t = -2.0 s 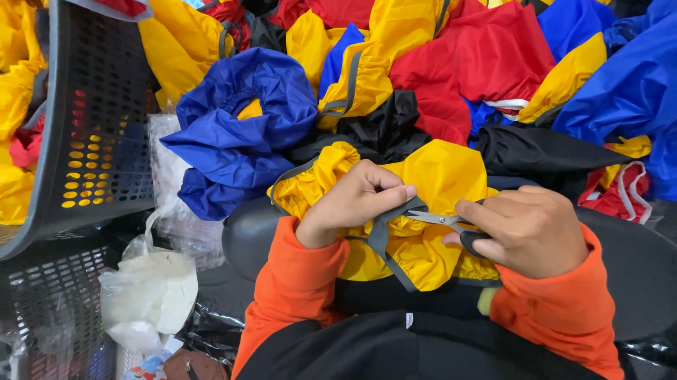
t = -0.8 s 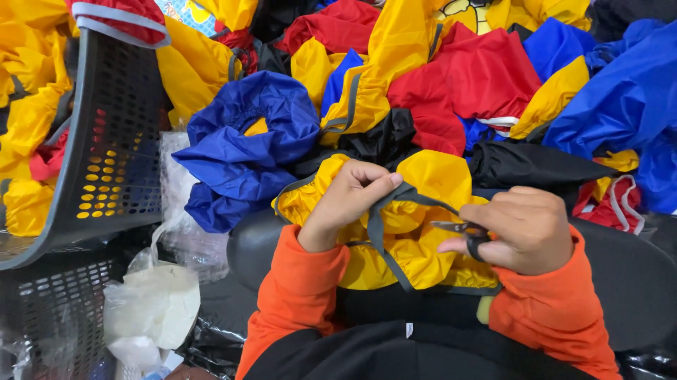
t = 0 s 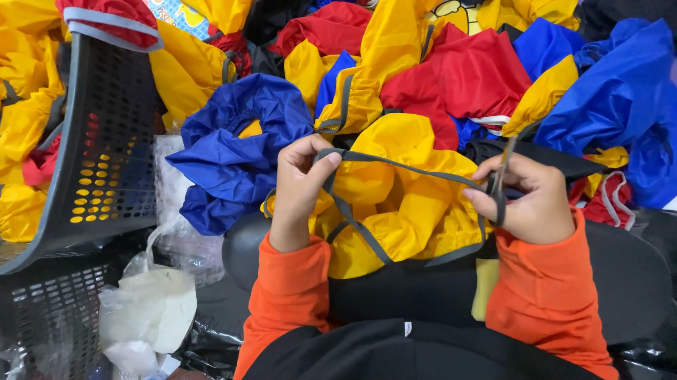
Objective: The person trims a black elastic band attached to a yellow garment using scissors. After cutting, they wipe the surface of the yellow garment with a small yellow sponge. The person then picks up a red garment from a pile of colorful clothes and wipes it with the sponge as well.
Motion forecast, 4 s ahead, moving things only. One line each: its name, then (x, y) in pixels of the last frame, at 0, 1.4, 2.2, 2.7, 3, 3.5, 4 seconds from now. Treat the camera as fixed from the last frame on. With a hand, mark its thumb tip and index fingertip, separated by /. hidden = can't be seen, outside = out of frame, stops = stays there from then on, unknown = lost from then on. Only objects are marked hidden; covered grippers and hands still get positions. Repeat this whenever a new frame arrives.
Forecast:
yellow fabric cover with dark elastic band: (391, 195) (405, 199) (401, 176) (440, 187) (428, 194) (422, 206) (425, 202)
black-handled scissors: (500, 179) (596, 167) (486, 186) (594, 173) (577, 181) (559, 170) (556, 156)
left hand: (337, 154)/(333, 165) (332, 157)/(351, 167) (428, 202)/(422, 199) (377, 220)/(378, 220) (339, 203)/(355, 206) (333, 179)/(345, 188) (344, 157)/(350, 165)
right hand: (466, 193)/(475, 179) (533, 197)/(540, 170) (482, 183)/(479, 167) (562, 171)/(606, 136) (508, 200)/(516, 179) (523, 209)/(521, 200) (521, 181)/(520, 174)

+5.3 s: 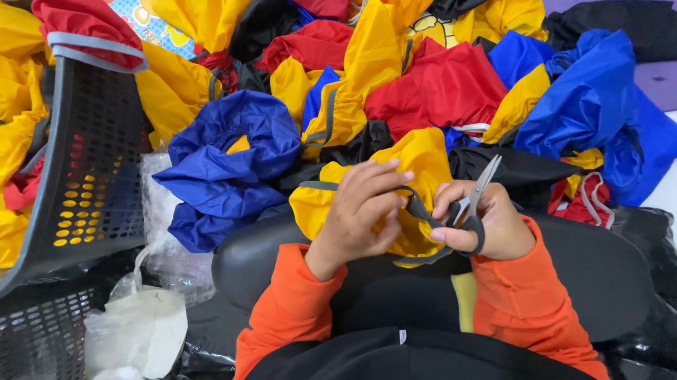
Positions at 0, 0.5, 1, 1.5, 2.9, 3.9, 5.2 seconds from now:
yellow fabric cover with dark elastic band: (402, 185) (402, 180) (400, 190) (397, 198) (394, 172) (399, 171) (400, 180)
black-handled scissors: (473, 198) (471, 222) (492, 201) (496, 195) (416, 207) (419, 208) (482, 197)
left hand: (397, 207)/(404, 202) (419, 212)/(408, 215) (395, 218)/(420, 204) (410, 219)/(417, 218) (400, 188)/(397, 180) (399, 190)/(394, 180) (399, 195)/(396, 186)
right hand: (435, 234)/(437, 214) (430, 246)/(431, 229) (442, 218)/(450, 202) (441, 207)/(454, 193) (405, 223)/(424, 202) (405, 224)/(429, 211) (436, 211)/(469, 183)

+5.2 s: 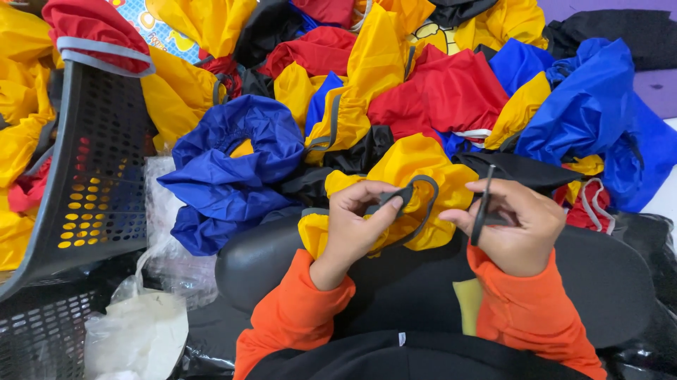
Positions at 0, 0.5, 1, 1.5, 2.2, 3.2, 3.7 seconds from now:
yellow fabric cover with dark elastic band: (402, 185) (381, 176) (392, 230) (399, 332) outside (365, 366) outside
black-handled scissors: (483, 203) (549, 240) (570, 304) (552, 302) (552, 302) (552, 302) hidden
small yellow sponge: (469, 305) (469, 305) (469, 305) (469, 305) (469, 305) (469, 305) (495, 309)
left hand: (401, 200)/(399, 191) (336, 183)/(329, 183) (389, 245)/(373, 250) outside outside outside outside/(233, 375)
right hand: (438, 216)/(471, 189) (490, 273)/(562, 251) (548, 324)/(596, 317) (509, 358)/(519, 325) outside (511, 329)/(533, 289) (477, 304)/(481, 286)

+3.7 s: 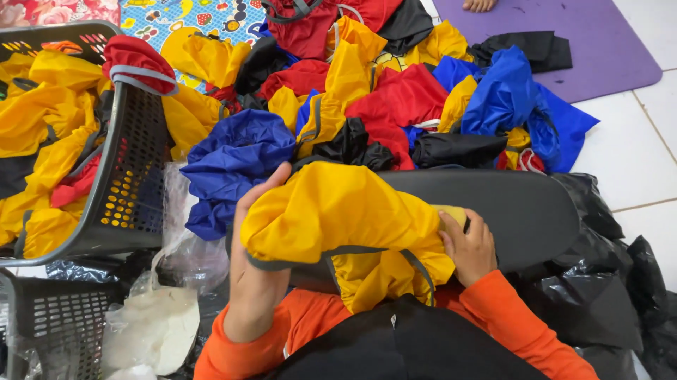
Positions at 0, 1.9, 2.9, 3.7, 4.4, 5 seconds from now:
yellow fabric cover with dark elastic band: (354, 222) (360, 130) (347, 211) (353, 218) (382, 228) (408, 237)
small yellow sponge: (452, 218) (506, 328) stops
black padded motorcycle seat: (423, 206) (413, 242) (408, 234) (411, 233) (416, 225) (412, 222)
left hand: (273, 231)/(274, 180) (131, 189)/(93, 141) (231, 229)/(231, 222) (230, 243)/(224, 238) (350, 195)/(331, 162) (323, 191)/(332, 180)
right hand: (444, 234)/(444, 215) (547, 190)/(541, 184) (466, 232)/(470, 231) (495, 228)/(486, 226) (527, 267)/(526, 250) (567, 223)/(594, 206)

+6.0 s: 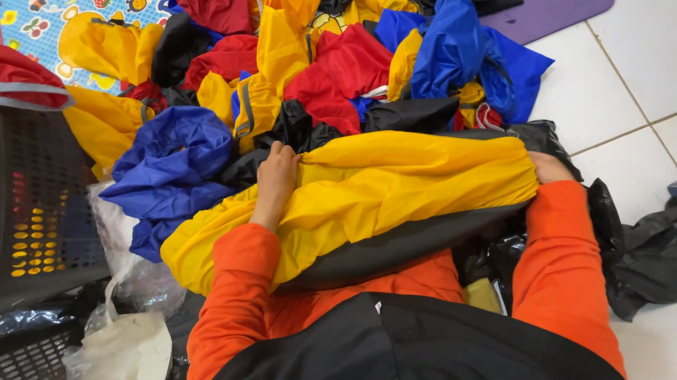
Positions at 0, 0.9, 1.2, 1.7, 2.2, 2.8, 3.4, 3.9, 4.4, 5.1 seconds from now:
yellow fabric cover with dark elastic band: (360, 195) (368, 191) (358, 197) (360, 229) (348, 226) (356, 211) (351, 216) stops
small yellow sponge: (482, 296) (482, 296) (482, 296) (482, 296) (482, 296) (466, 258) (443, 206) (384, 214) (521, 150) (429, 150)
left hand: (298, 156)/(289, 161) (335, 240)/(322, 235) (317, 264)/(308, 268) (325, 308)/(324, 313) (291, 237)/(283, 228) (288, 184)/(296, 168) (357, 249)/(340, 227) (381, 261)/(355, 197) (384, 264)/(353, 198) (350, 240)/(332, 201)
right hand: (518, 155)/(513, 154) (534, 189)/(530, 192) (447, 225)/(448, 223) (467, 265)/(475, 269) (469, 265)/(462, 261) (464, 297)/(460, 270) (439, 233)/(451, 226) (380, 237)/(373, 216) (506, 170)/(507, 149) (425, 170)/(427, 154)

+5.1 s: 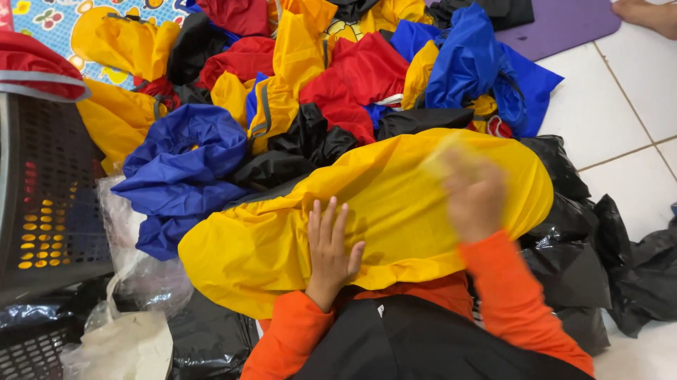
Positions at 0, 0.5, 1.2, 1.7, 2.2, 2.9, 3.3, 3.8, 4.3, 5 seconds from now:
small yellow sponge: (444, 157) (521, 146) (478, 121) (444, 170) (387, 247) (416, 187) (355, 234) (358, 199) (335, 166) (295, 235)
left hand: (365, 244)/(347, 204) (352, 221)/(330, 196) (359, 231)/(330, 199) (345, 228)/(333, 199) (365, 248)/(345, 206) (388, 260)/(354, 213) (382, 263)/(347, 233) (382, 262)/(342, 249) (378, 259)/(343, 250) (254, 236)/(235, 218)
right hand: (440, 177)/(444, 161) (509, 160)/(514, 142) (467, 136)/(474, 119) (450, 193)/(442, 170) (400, 255)/(386, 238) (433, 194)/(424, 186) (371, 233)/(353, 226) (369, 203)/(356, 198) (345, 180)/(329, 171) (308, 246)/(296, 234)

